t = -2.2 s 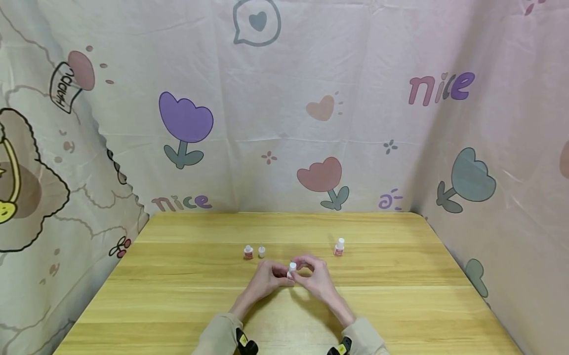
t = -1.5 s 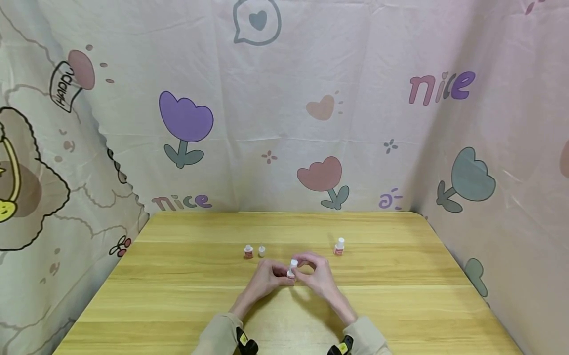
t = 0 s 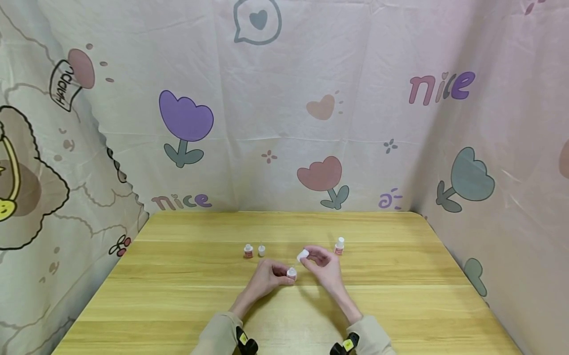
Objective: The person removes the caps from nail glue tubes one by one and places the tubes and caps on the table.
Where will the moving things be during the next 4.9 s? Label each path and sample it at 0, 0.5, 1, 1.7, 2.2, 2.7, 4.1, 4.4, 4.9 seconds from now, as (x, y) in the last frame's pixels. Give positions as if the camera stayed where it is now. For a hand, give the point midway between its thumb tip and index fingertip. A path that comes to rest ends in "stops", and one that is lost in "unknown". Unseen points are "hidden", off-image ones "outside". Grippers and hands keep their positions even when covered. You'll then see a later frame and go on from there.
small nail glue bottle with pink label: (292, 275) (292, 275) (291, 276) (292, 275) (292, 275) (292, 275) (290, 259) (291, 255) (290, 252)
left hand: (290, 281) (289, 282) (290, 282) (290, 281) (289, 282) (290, 281) (287, 262) (287, 259) (287, 255)

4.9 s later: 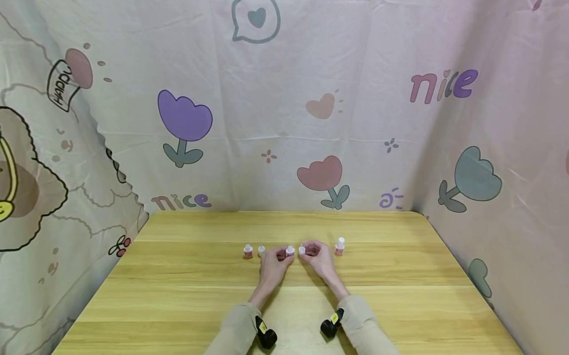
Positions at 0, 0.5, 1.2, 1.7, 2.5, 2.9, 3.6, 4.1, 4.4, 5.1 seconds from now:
left hand: (287, 256) (287, 253) (286, 252) (283, 252) (280, 251) (279, 252) (285, 258) (296, 259) (306, 257) (323, 252)
right hand: (296, 254) (295, 254) (296, 254) (295, 254) (300, 255) (304, 257) (317, 259) (331, 257) (341, 253) (359, 250)

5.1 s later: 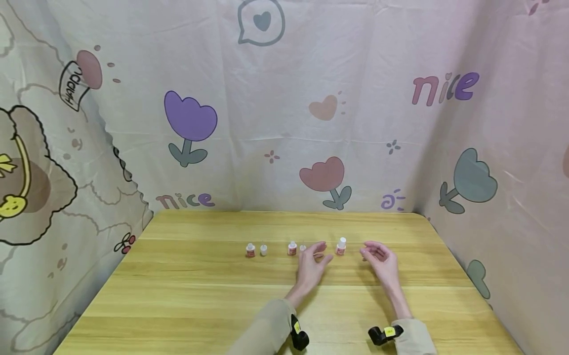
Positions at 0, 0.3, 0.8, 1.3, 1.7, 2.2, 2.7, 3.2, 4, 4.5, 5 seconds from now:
white-capped nail glue bottle with pink label: (341, 247) (341, 247) (341, 246) (340, 248) (336, 254) (323, 263) (304, 267) (297, 269) stops
left hand: (324, 251) (330, 250) (338, 251) (339, 252) (335, 259) (320, 271) (302, 277) (295, 280) stops
right hand: (360, 250) (364, 249) (365, 249) (365, 249) (359, 249) (345, 250) (330, 256) (316, 264) (301, 267) (293, 268) (291, 269)

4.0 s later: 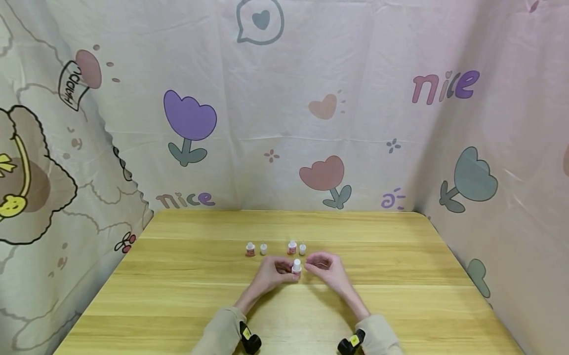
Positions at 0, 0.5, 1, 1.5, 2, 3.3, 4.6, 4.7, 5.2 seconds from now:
right hand: (301, 267) (293, 267) (291, 268) stops

